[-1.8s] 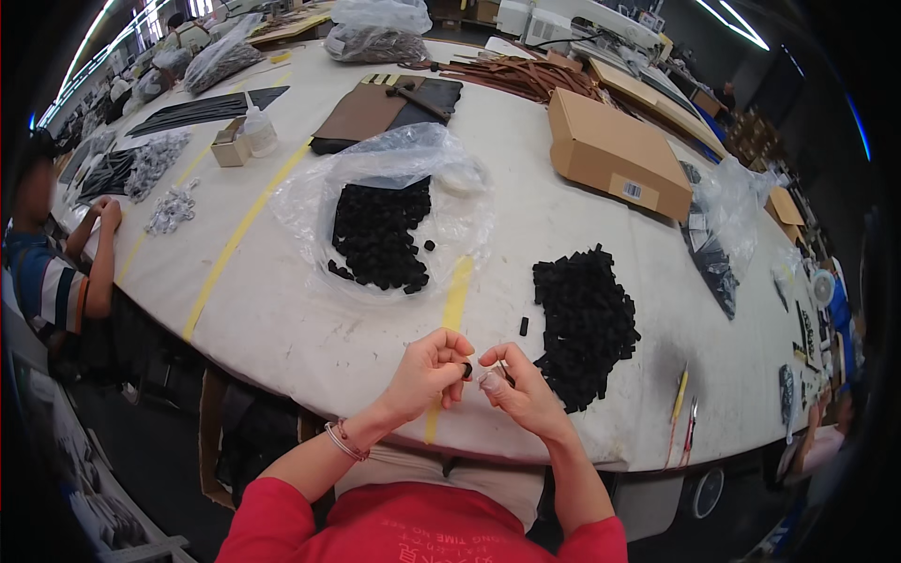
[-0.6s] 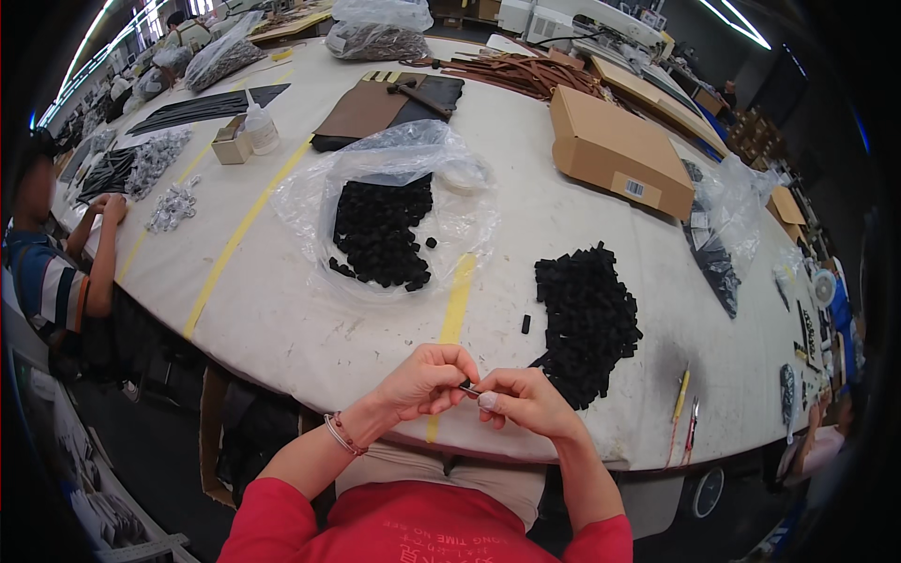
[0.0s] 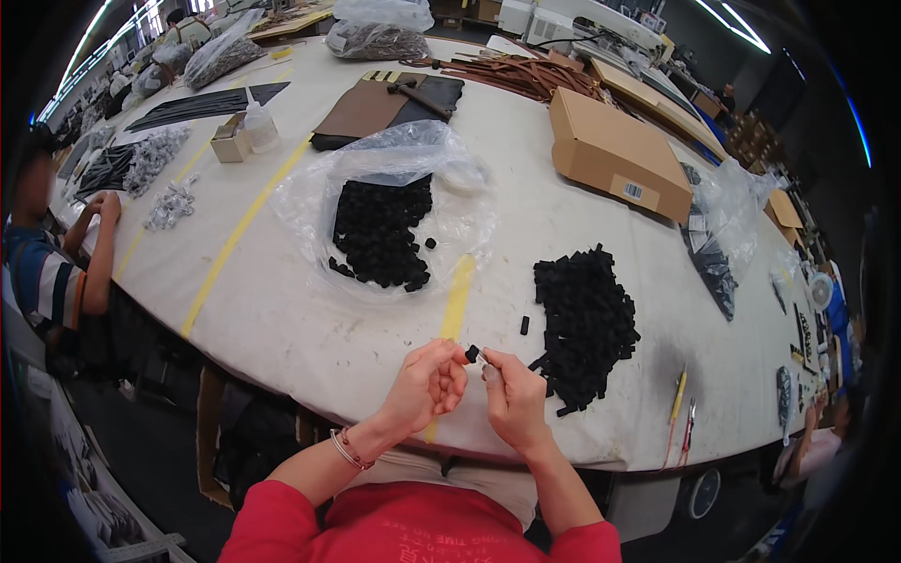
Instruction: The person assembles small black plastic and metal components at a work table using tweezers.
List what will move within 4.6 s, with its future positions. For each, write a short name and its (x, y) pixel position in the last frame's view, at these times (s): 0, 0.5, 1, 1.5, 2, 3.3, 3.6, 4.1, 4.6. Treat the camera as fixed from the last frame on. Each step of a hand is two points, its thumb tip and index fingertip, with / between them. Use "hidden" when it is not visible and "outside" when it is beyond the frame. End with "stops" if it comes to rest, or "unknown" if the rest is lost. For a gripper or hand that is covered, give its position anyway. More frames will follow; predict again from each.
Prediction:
metal tweezers: (487, 365) (478, 373) (532, 319) (506, 349) (496, 367) (502, 371) (515, 371) (505, 371) (503, 380)
small black loop piece: (524, 325) (524, 325) (504, 346) (484, 365) (481, 379) (483, 381) (484, 379) (480, 365) (475, 380)
left hand: (448, 343)/(461, 362) (453, 361)/(466, 377) (411, 283)/(429, 296) (477, 348)/(481, 351) (480, 370)/(484, 373) (471, 386)/(476, 381) (474, 387)/(482, 376) (469, 371)/(473, 369) (470, 377)/(476, 371)
right hand: (490, 367)/(490, 353) (484, 381)/(486, 370) (534, 325)/(542, 315) (495, 365)/(496, 343) (487, 383)/(484, 380) (487, 382)/(483, 365) (493, 376)/(490, 367) (485, 371)/(484, 366) (484, 379)/(480, 378)

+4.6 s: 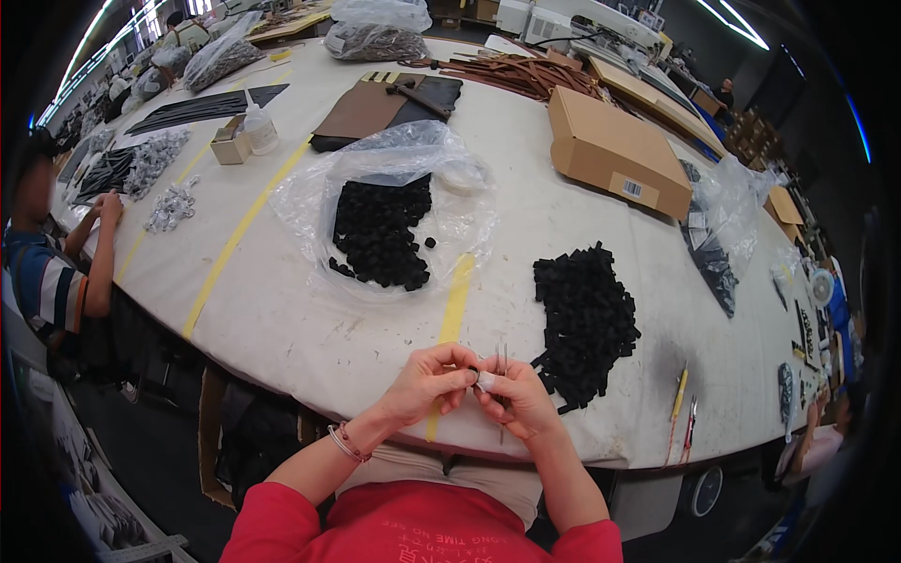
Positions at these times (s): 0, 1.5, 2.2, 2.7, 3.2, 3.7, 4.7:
metal tweezers: (503, 377) (505, 378) (491, 364) (472, 375) (469, 394) (477, 364) (503, 367)
small black loop piece: (474, 377) (484, 392) (461, 360) (457, 367) (459, 384) (466, 354) (448, 318)
left hand: (470, 374)/(476, 369) (475, 398)/(474, 396) (456, 359)/(460, 352) (449, 368)/(458, 363) (452, 380)/(465, 381) (457, 369)/(466, 367) (436, 313)/(442, 329)
right hand: (484, 376)/(480, 375) (494, 387)/(489, 381) (485, 375)/(485, 370) (479, 381)/(469, 384) (476, 398)/(466, 408) (477, 369)/(473, 363) (498, 376)/(494, 356)

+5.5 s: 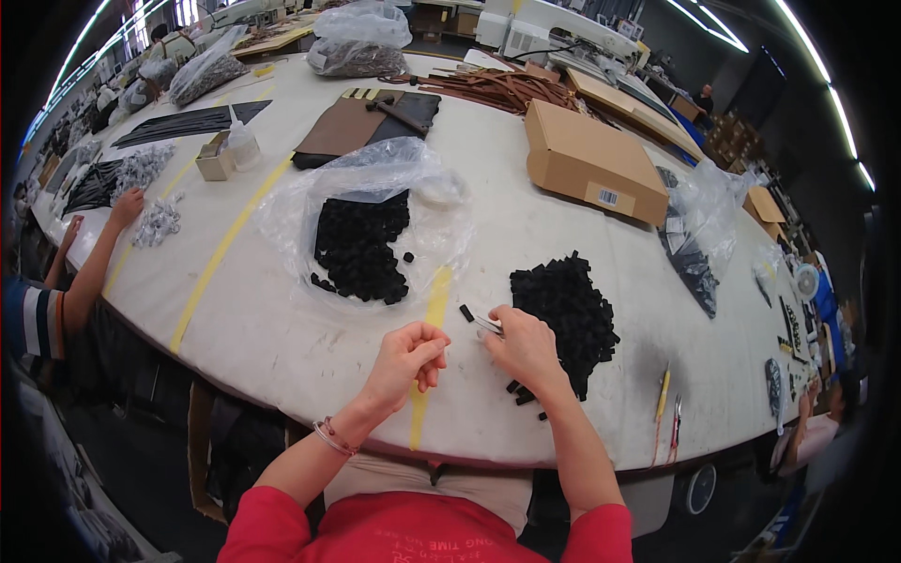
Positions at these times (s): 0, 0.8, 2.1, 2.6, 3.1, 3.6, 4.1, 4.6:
metal tweezers: (489, 325) (496, 358) (477, 393) (494, 373) (477, 386) (468, 369) (456, 390) (457, 401)
small black loop piece: (466, 312) (456, 358) (461, 382) (462, 383) (457, 405) (446, 375) (443, 383) (445, 393)
left hand: (441, 342)/(445, 345) (447, 350)/(452, 360) (455, 366)/(456, 377) (457, 387)/(457, 386) (451, 402)/(451, 400) (442, 373)/(443, 369) (437, 381)/(450, 378) (441, 389)/(452, 390)
right hand: (498, 333)/(500, 324) (472, 364)/(478, 351) (471, 376)/(473, 371) (473, 381)/(471, 371) (465, 406)/(470, 398) (467, 380)/(465, 379) (461, 398)/(454, 398) (461, 404)/(457, 407)

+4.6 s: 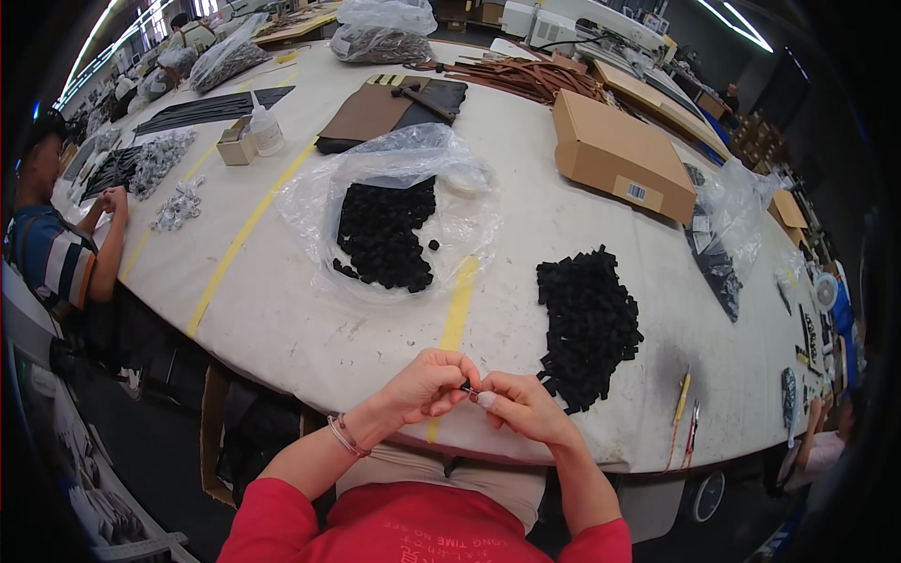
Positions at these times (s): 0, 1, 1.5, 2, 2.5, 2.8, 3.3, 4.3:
metal tweezers: (477, 394) (523, 337) (547, 305) (526, 359) (510, 364) (512, 369) (508, 380) (504, 391)
small black loop piece: (466, 386) (451, 313) hidden hidden hidden hidden hidden hidden
small black loop piece: hidden hidden (530, 311) (495, 363) (489, 374) (491, 371) (480, 396) (484, 376)
left hand: (462, 381)/(473, 383) (438, 303)/(448, 321) (459, 313)/(467, 318) (487, 357)/(490, 369) (482, 365)/(484, 376) (478, 362)/(487, 363) (478, 380)/(484, 378) (475, 369)/(477, 378)
right hand: (482, 397)/(478, 400) (515, 343)/(519, 330) (537, 311)/(539, 307) (506, 365)/(499, 359) (499, 376)/(495, 362) (499, 377)/(497, 372) (489, 395)/(486, 393) (493, 380)/(496, 376)

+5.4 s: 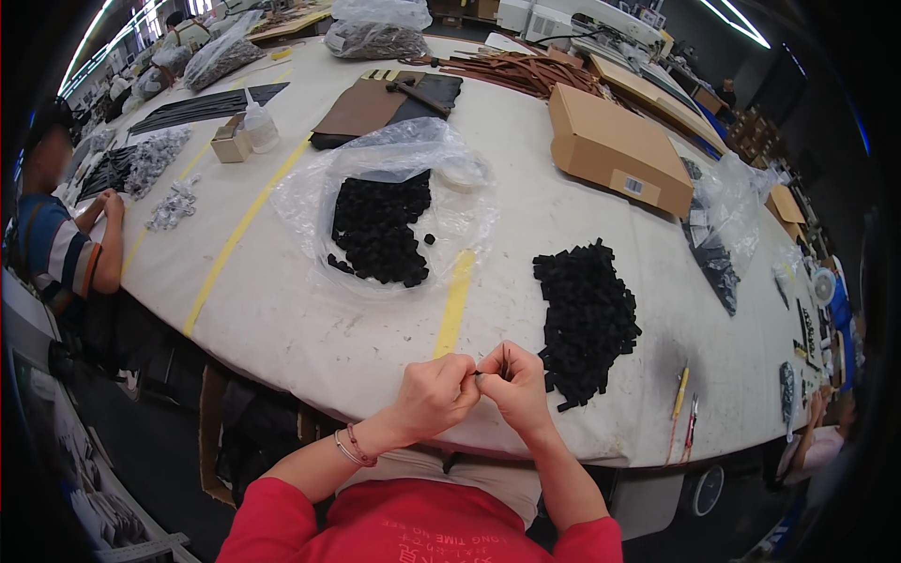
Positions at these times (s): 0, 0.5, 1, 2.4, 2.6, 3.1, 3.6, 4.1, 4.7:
metal tweezers: (505, 365) (487, 360) (475, 376) (472, 384) (472, 390) (474, 373) (487, 368) (548, 274) (554, 345)
small black loop piece: (477, 373) (458, 357) (455, 363) (457, 373) (457, 379) (462, 363) (473, 360) hidden hidden
left hand: (471, 375)/(469, 372) (452, 354)/(457, 348) (447, 364)/(458, 356) (450, 374)/(461, 370) (451, 378)/(462, 377) (460, 370)/(472, 369) (461, 352)/(479, 375) (402, 263)/(424, 275) (485, 345)/(492, 343)
right hand: (476, 380)/(485, 376) (483, 367)/(475, 363) (481, 378)/(474, 386) (476, 395)/(467, 388) (481, 397)/(469, 395) (477, 386)/(474, 386) (487, 374)/(486, 360) (556, 283)/(556, 266) (536, 339)/(526, 344)

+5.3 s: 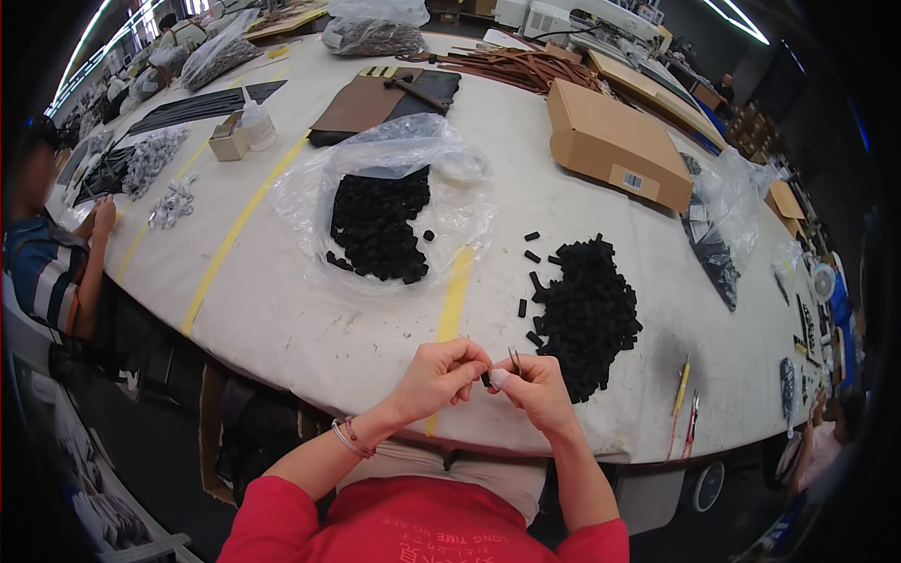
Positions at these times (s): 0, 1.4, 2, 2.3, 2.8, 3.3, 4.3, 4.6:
metal tweezers: (515, 365) (502, 385) (515, 359) (502, 377) (492, 362) (474, 367) (477, 350) (481, 358)
small black loop piece: (486, 379) (488, 372) (484, 370) (481, 387) (475, 368) (461, 360) (467, 342) (470, 349)
left hand: (479, 365)/(485, 368) (480, 368)/(476, 374) (476, 374)/(476, 372) (474, 385)/(475, 383) (465, 364)/(466, 362) (454, 359)/(465, 354) (459, 362)/(470, 358) (453, 341)/(471, 362)
right hand: (496, 375)/(488, 376) (490, 376)/(496, 372) (491, 370)/(491, 366) (489, 384)/(488, 377) (481, 367)/(484, 363) (479, 376)/(475, 376) (479, 358)/(480, 357) (490, 363)/(486, 348)

